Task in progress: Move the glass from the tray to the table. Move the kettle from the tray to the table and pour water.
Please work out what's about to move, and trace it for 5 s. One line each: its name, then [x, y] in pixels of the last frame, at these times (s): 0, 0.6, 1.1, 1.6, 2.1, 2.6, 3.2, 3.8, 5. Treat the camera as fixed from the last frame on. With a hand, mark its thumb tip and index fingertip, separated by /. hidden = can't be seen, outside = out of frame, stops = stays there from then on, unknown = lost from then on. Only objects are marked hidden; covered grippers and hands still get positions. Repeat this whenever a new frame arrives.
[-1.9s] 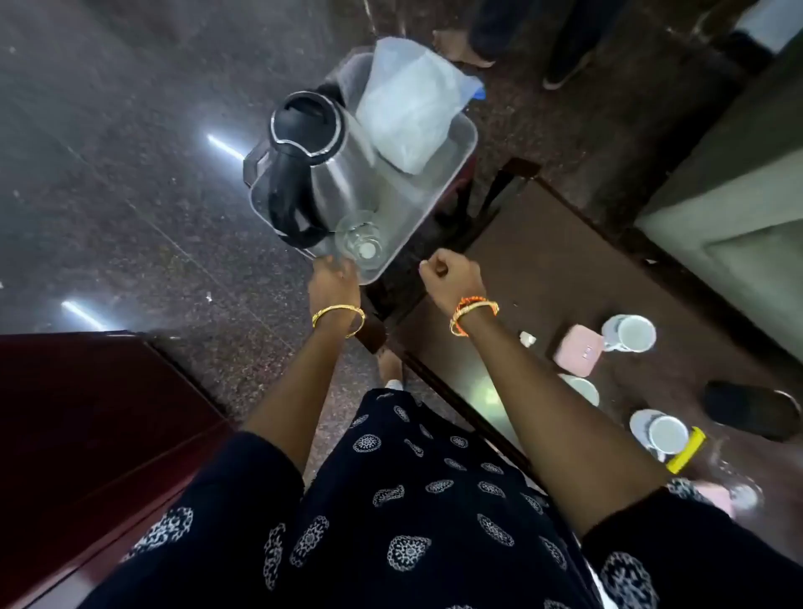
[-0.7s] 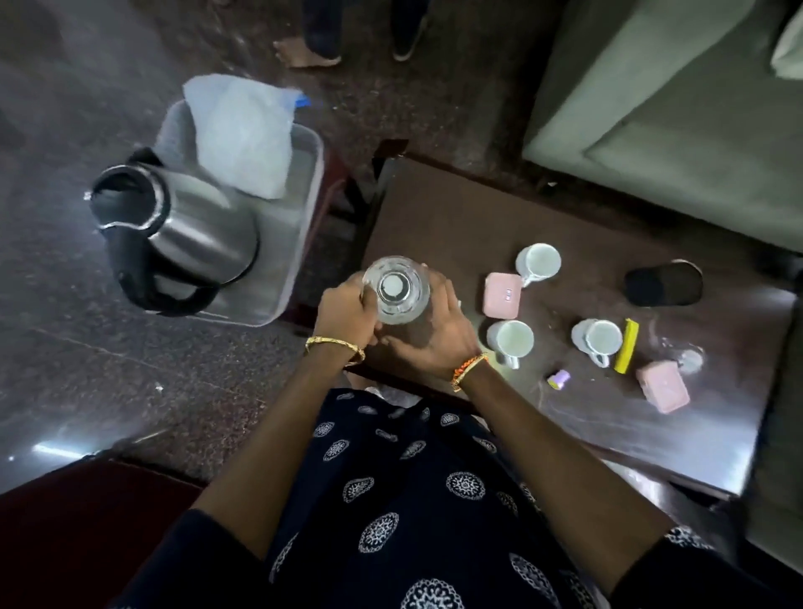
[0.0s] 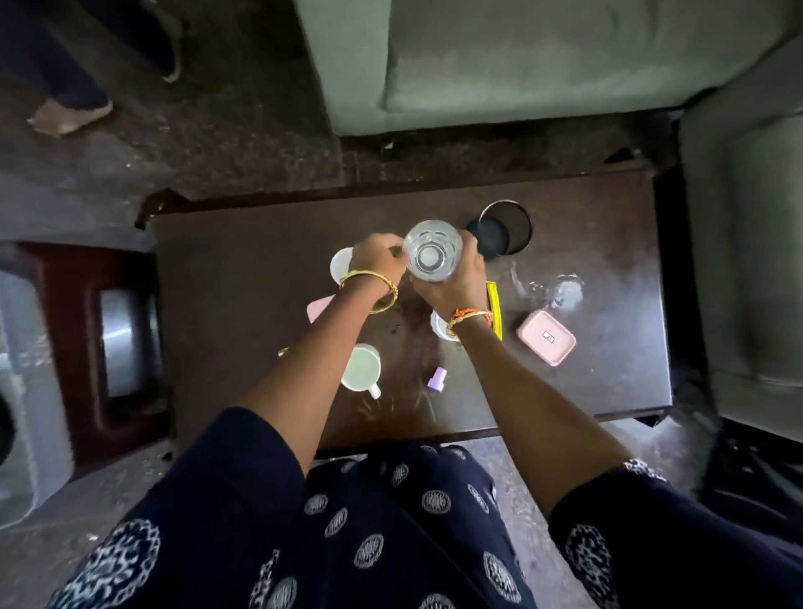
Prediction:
steel kettle with black handle: [4, 433] [4, 433] [4, 433] [4, 433] outside [4, 365] [9, 379] [333, 343] [508, 298]
left hand: [405, 252]/[410, 251] [410, 267]/[411, 240] [370, 275]/[373, 256] [58, 452]/[44, 437] outside outside outside [192, 408]/[214, 400] [425, 352]/[440, 331]
right hand: [412, 277]/[452, 240] [414, 259]/[455, 228] [407, 274]/[445, 247] [124, 407]/[133, 428] outside outside outside [237, 444]/[286, 487] [494, 245]/[516, 290]

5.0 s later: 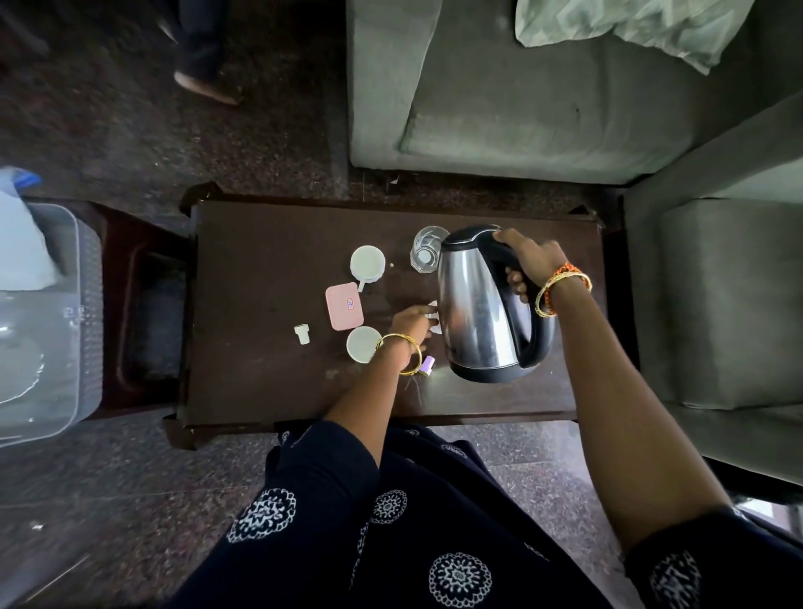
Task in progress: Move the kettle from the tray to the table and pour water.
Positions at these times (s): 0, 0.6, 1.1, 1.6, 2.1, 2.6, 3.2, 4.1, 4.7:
steel kettle with black handle: [489, 304] [491, 300] [499, 301] [503, 303] [504, 300] [504, 300] [508, 298] [485, 306] [281, 293]
left hand: [429, 323]/[441, 309] [431, 327]/[443, 316] [444, 321]/[443, 325] [451, 321]/[447, 323] [451, 313]/[443, 318] [453, 312]/[452, 313] [460, 308]/[456, 313] [450, 305]/[451, 310] [254, 360]/[285, 346]
right hand: [494, 233]/[505, 268] [488, 225]/[500, 258] [495, 219]/[505, 255] [497, 222]/[509, 256] [494, 219]/[506, 256] [489, 218]/[504, 249] [491, 218]/[504, 246] [509, 239]/[508, 283] [237, 280]/[239, 307]

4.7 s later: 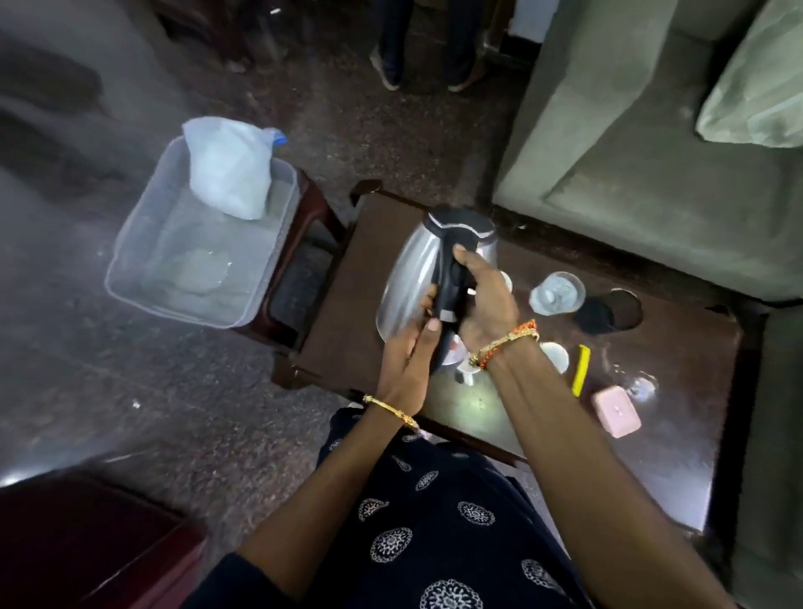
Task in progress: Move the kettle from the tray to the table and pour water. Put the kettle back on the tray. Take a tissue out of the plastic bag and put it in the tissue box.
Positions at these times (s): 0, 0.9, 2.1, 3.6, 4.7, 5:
steel kettle with black handle: [430, 283] [174, 222] [182, 256] stops
plastic bag with blue zip: [231, 166] [231, 166] [253, 152] [470, 395] [542, 435] [532, 438]
left hand: [436, 318]/[451, 320] [167, 291]/[155, 279] [212, 149]/[189, 162] [458, 395]/[471, 403] [532, 426]/[532, 451] [532, 433]/[534, 450]
right hand: [446, 252]/[438, 274] [92, 238]/[105, 242] [240, 168]/[260, 166] [508, 435]/[497, 423] [594, 483]/[581, 483] [555, 457]/[565, 486]

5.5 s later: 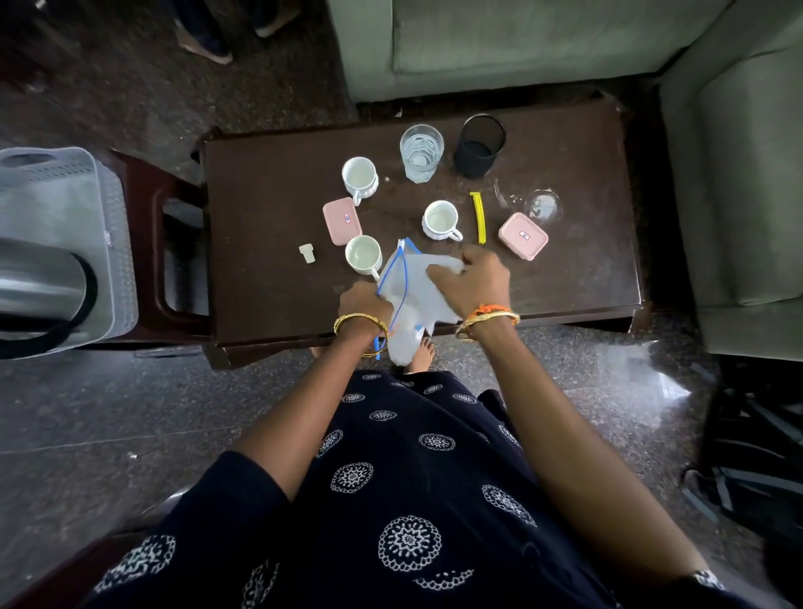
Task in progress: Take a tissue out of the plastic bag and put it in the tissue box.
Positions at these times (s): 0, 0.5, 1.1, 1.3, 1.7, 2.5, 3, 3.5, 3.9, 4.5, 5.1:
plastic bag with blue zip: [397, 305] [289, 274] [308, 285] [300, 287] stops
white tissue: [427, 286] [406, 275] [380, 255] [388, 229] [403, 208] [502, 208] [506, 194] [511, 185] [504, 125] [494, 106] [489, 122]
left hand: [376, 300]/[379, 309] [276, 278]/[266, 279] [317, 268]/[306, 262] [369, 240]/[373, 233] [395, 202]/[407, 187] [488, 189]/[477, 202] [477, 182]/[491, 183] [498, 191]/[486, 194] [479, 139]/[477, 134] [484, 131]/[471, 128] [476, 126]/[465, 132]
right hand: [436, 268]/[455, 279] [446, 267]/[440, 257] [413, 250]/[408, 233] [419, 246]/[415, 228] [430, 222]/[417, 224] [532, 167]/[489, 185] [521, 190]/[521, 189] [528, 182]/[527, 178] [521, 122]/[522, 112] [507, 121]/[514, 114] [501, 124]/[504, 125]

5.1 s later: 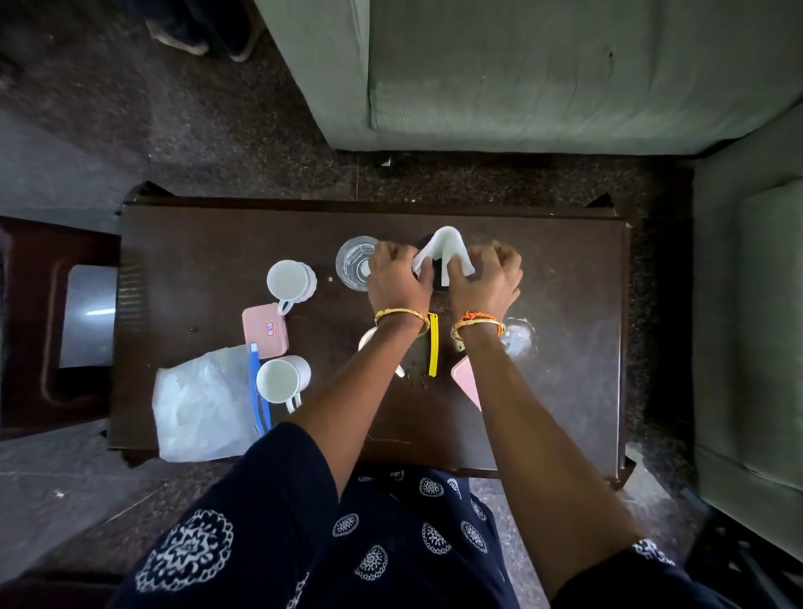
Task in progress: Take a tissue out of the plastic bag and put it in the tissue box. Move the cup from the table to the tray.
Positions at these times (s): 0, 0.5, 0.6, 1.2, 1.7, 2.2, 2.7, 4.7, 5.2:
white cup: [371, 342] [371, 342] [371, 342] [371, 342] [371, 342] [371, 342] [384, 341] outside outside
left hand: [425, 258]/[413, 258] [432, 278]/[414, 263] [425, 290]/[409, 268] [275, 384]/[278, 374] [242, 435]/[216, 403] [188, 393]/[182, 375] [300, 291]/[272, 285] unknown
right hand: [457, 259]/[464, 257] [458, 270]/[467, 265] [462, 278]/[465, 275] [354, 364]/[353, 389] [242, 435]/[267, 429] [240, 412]/[243, 413] [362, 357]/[402, 325] outside outside

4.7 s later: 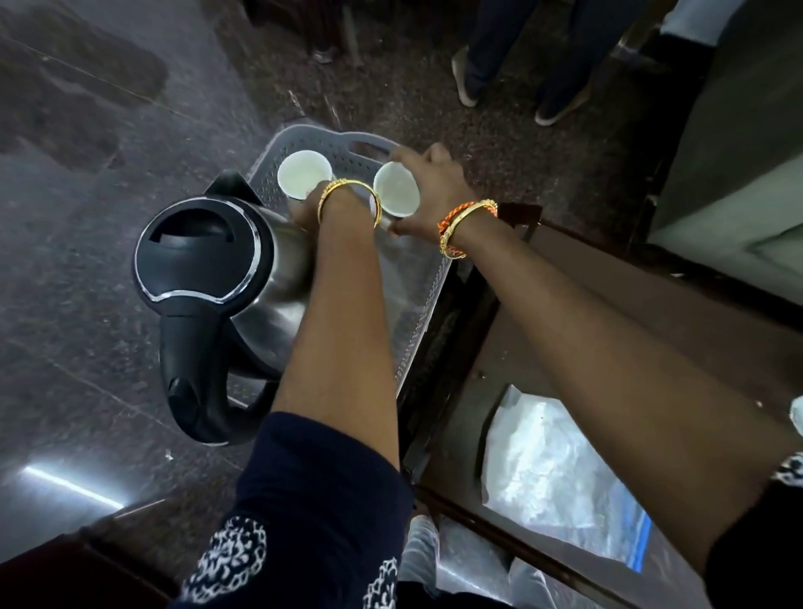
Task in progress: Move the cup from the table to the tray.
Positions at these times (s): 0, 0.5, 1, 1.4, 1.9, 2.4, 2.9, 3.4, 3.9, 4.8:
white cup: [395, 191] [363, 185] [363, 186] [356, 191] stops
white cup: [733, 523] [733, 523] [733, 523] [733, 523] [718, 517] [788, 540] [606, 336] [414, 202] [411, 210] [421, 214]
right hand: [381, 226]/[389, 161] [362, 209]/[370, 165] [389, 214]/[392, 170] [667, 362]/[653, 348] [708, 526]/[712, 533] [787, 560]/[792, 597] [620, 336]/[628, 374] [428, 193]/[455, 216] [427, 198]/[441, 209] [599, 373]/[594, 389]

